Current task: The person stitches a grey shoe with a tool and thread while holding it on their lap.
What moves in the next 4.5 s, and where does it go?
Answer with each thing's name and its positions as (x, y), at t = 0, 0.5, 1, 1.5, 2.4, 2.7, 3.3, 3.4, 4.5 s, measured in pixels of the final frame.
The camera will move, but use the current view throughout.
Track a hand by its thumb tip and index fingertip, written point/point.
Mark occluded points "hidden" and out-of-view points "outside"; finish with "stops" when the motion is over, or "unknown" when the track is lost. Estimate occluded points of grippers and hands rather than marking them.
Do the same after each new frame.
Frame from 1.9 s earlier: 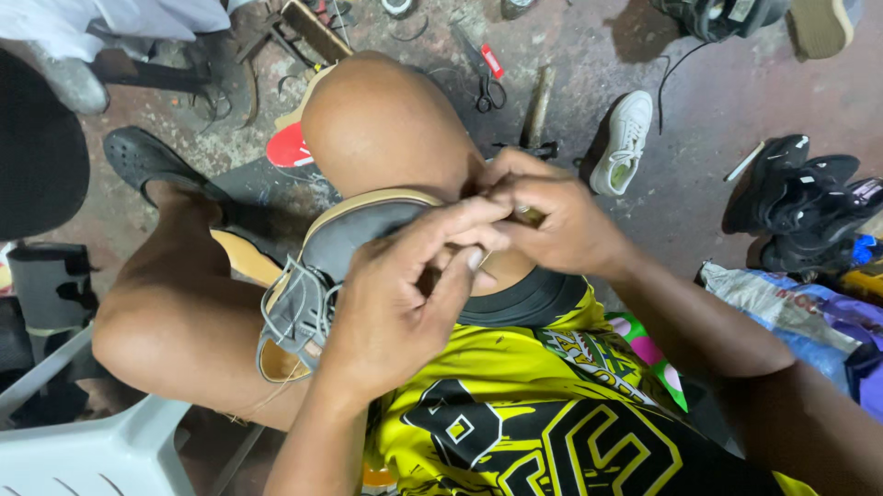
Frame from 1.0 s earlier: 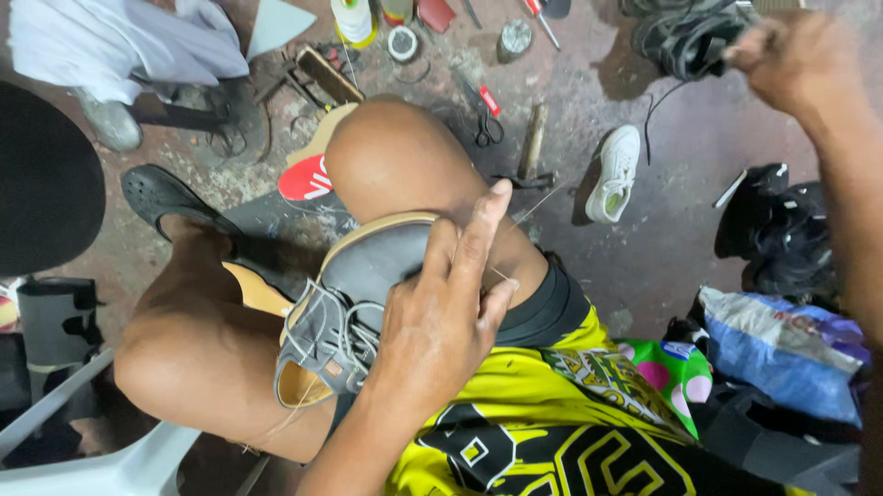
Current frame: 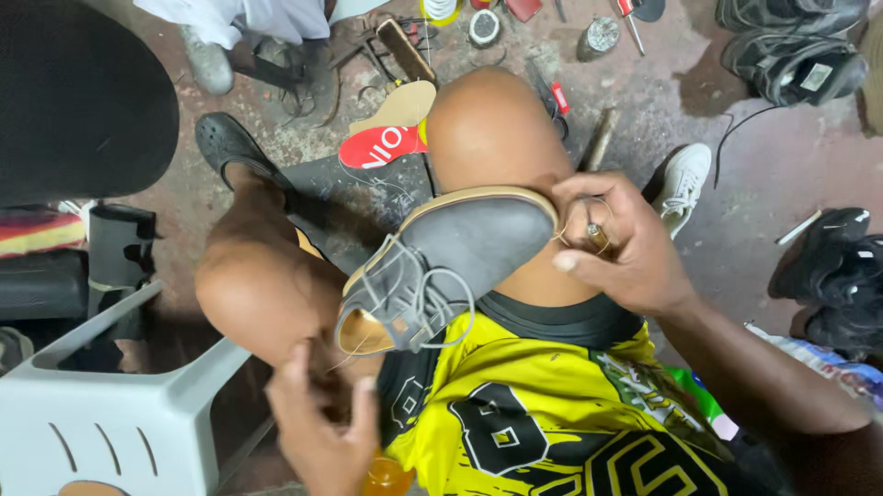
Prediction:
grey lace-up shoe: (441, 265) (441, 254) (435, 265) (440, 250) (442, 260) (450, 255) (450, 254) (447, 255) (434, 329)
brass-handled stitching awl: (596, 234) (589, 213) (574, 212) (577, 190) (570, 226) (568, 238) (573, 235) (574, 234) (565, 307)
tan stitching thread: (345, 358) (333, 357) (298, 340) (343, 341) (532, 230) hidden hidden hidden (301, 419)
left hand: (360, 377)/(303, 348) (303, 382)/(319, 369) (242, 372)/(242, 383) (297, 396)/(297, 373) (384, 320)/(376, 345) (384, 322)/(377, 344) (399, 323)/(386, 319) (406, 323)/(392, 327) (261, 469)/(278, 460)
right hand: (568, 255)/(575, 190) (532, 241)/(553, 177) (513, 236)/(527, 175) (527, 227)/(542, 165) (572, 291)/(566, 179) (527, 274)/(534, 201) (581, 219)/(584, 232) (540, 226)/(554, 236) (516, 317)/(478, 257)

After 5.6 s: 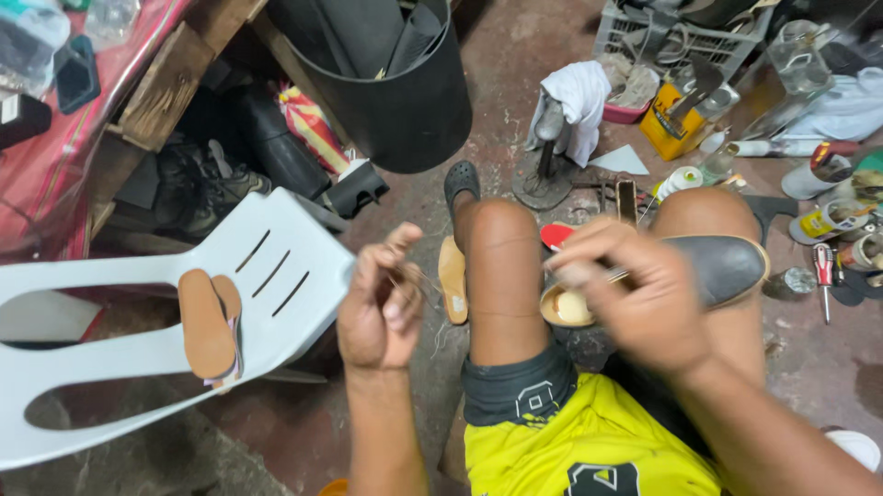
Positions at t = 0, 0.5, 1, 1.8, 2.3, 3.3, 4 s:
brass-handled stitching awl: (614, 276) (545, 277) (545, 268) hidden hidden (557, 288) (564, 287)
tan stitching thread: hidden (493, 273) (496, 278) (516, 324) (515, 305) (468, 298) (473, 293)
left hand: (361, 260)/(388, 265) (444, 248)/(476, 245) (469, 274)/(465, 262) (424, 280)/(419, 258) (481, 308)/(490, 304) (366, 282)/(381, 286) (426, 294)/(429, 288)
right hand: (573, 268)/(566, 262) (516, 287)/(517, 293) (537, 279)/(535, 283) (594, 329)/(589, 338) (557, 319)/(554, 316) (543, 298)/(543, 307) (539, 307)/(528, 299)

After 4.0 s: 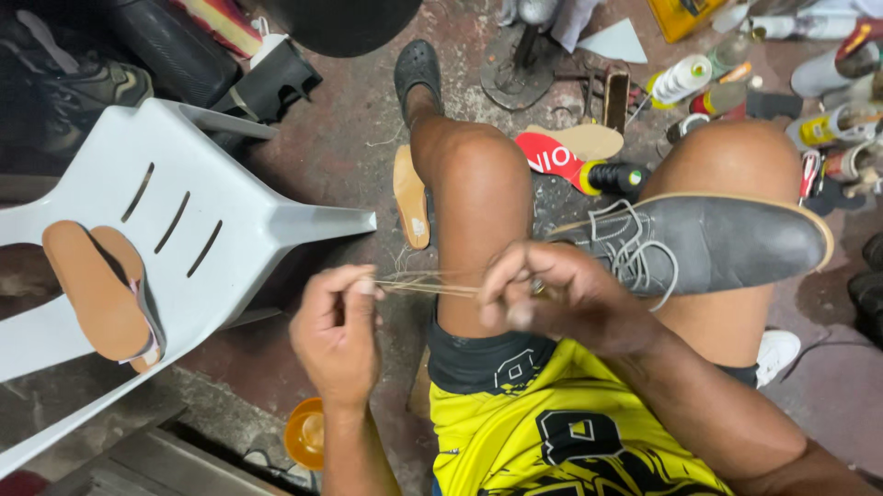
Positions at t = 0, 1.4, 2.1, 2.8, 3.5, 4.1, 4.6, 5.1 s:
brass-handled stitching awl: (539, 287) (530, 285) (504, 320) hidden hidden hidden hidden hidden
tan stitching thread: (425, 287) hidden (343, 276) (516, 226) (446, 342) (523, 276) (595, 214) (612, 225)
left hand: (367, 283)/(370, 274) (336, 385)/(310, 340) (391, 324)/(390, 322) (395, 299)/(404, 298) (253, 357)/(258, 366) (429, 308)/(406, 275) (331, 292)/(331, 290) (539, 262)/(529, 243)
right hand: (507, 316)/(494, 298) (492, 305)/(495, 304) (468, 358)/(448, 261) (806, 67)/(807, 82) outside outside outside outside

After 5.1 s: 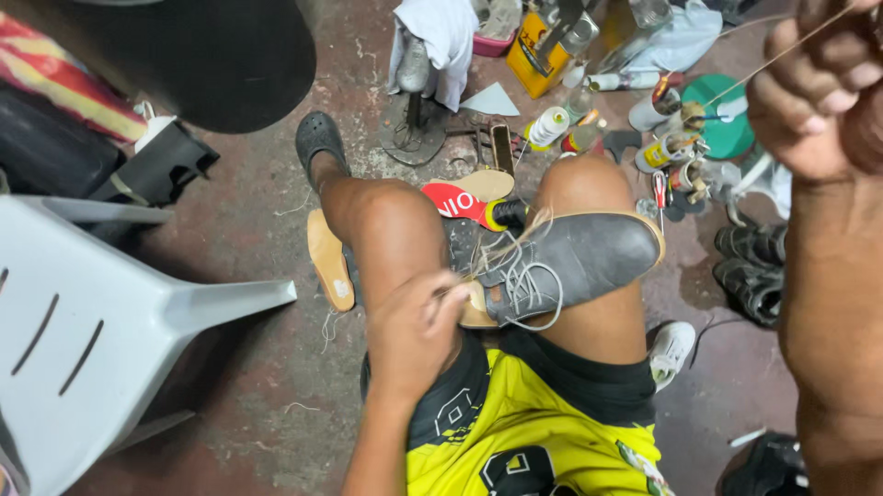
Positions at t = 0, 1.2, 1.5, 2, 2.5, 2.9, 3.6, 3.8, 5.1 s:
grey lace-up shoe: (561, 269) (561, 269) (561, 269) (596, 259) (568, 284) (547, 275) (671, 249) (668, 232) (642, 226)
brass-handled stitching awl: hidden hidden hidden hidden hidden (655, 271) (611, 281) (623, 268) (596, 268)
tan stitching thread: (508, 245) (418, 260) (383, 289) hidden hidden hidden (367, 255) stops
left hand: (459, 291)/(447, 275) (246, 428)/(241, 422) (402, 359)/(392, 334) (489, 261)/(477, 210) (462, 233)/(472, 203) (473, 248)/(480, 219) (594, 260)/(577, 224) (597, 270)/(579, 231) (586, 274)/(556, 239)
right hand: outside/(870, 60) (630, 70)/(626, 68) (622, 149)/(603, 131) (631, 202)/(585, 208) (628, 225)/(570, 210) (623, 292)/(610, 205) (573, 323)/(569, 237) (588, 311)/(588, 225) (628, 295)/(607, 259)

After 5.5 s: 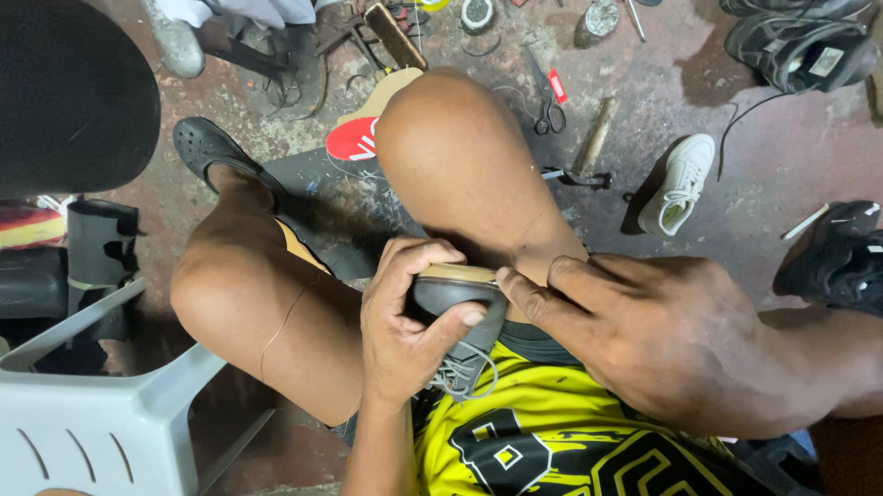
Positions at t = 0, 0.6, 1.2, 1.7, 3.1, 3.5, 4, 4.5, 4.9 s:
grey lace-up shoe: (462, 324) (473, 314) (470, 314) (482, 311) (486, 338) (470, 333) (439, 358) (439, 341) (458, 310)
brass-handled stitching awl: (497, 284) (498, 283) (500, 283) (512, 282) hidden (529, 266) (541, 297) (643, 263) (643, 263)
tan stitching thread: (281, 328) (281, 328) (281, 328) (281, 328) (281, 328) (281, 328) (281, 328) (281, 328) (302, 339)
left hand: (489, 311)/(452, 257) (499, 294)/(466, 240) (485, 294)/(465, 255) (493, 306)/(474, 256) (500, 290)/(484, 238) (460, 290)/(470, 236) (444, 282)/(488, 237) (512, 260)/(512, 216) (370, 363)/(360, 312)
right hand: (584, 334)/(516, 275) (575, 310)/(516, 258) (544, 280)/(510, 269) (551, 274)/(516, 272) (534, 291)/(499, 259) (561, 305)/(518, 266) (571, 358)/(550, 309) (427, 448)/(414, 390) (438, 406)/(418, 349)

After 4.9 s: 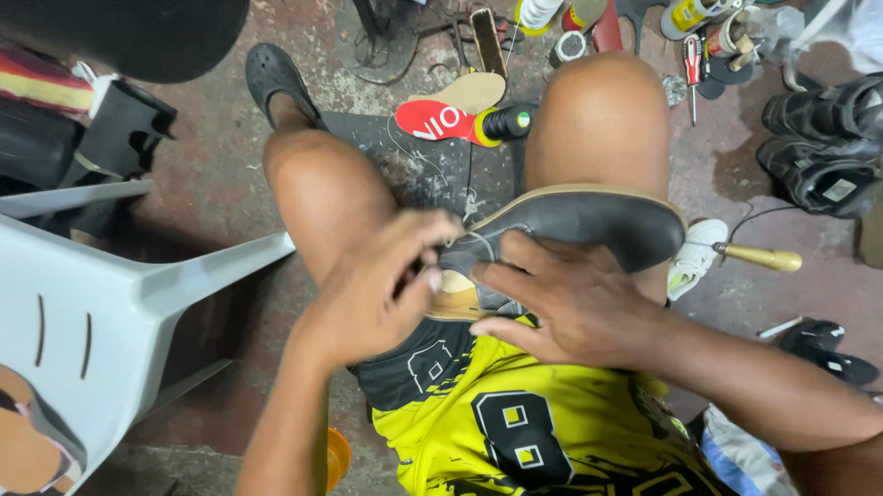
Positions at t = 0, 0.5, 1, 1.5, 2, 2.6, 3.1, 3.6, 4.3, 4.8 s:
grey lace-up shoe: (559, 241) (535, 240) (545, 235) (547, 243) (547, 247) (529, 251) (537, 230) (533, 227) (497, 251) (475, 282)
tan stitching thread: (351, 251) (366, 274) (402, 315) (363, 332) (308, 327) (362, 292) (350, 291) (339, 290) (334, 292) (329, 276)
left hand: (441, 275)/(452, 223) (401, 325)/(399, 317) (386, 329)/(377, 326) (260, 378)/(253, 371) (166, 374)/(165, 374) (299, 370)/(306, 357) (453, 320)/(441, 308) (420, 327)/(425, 330) (461, 322)/(462, 305) (470, 326)/(474, 310)
right hand: (486, 339)/(485, 279) (523, 331)/(528, 301) (531, 324)/(474, 296) (607, 304)/(569, 295) (568, 320)/(532, 308) (552, 310)/(534, 313) (523, 332)/(504, 312) (506, 329)/(494, 310) (507, 345)/(502, 328) (628, 267)/(632, 204)

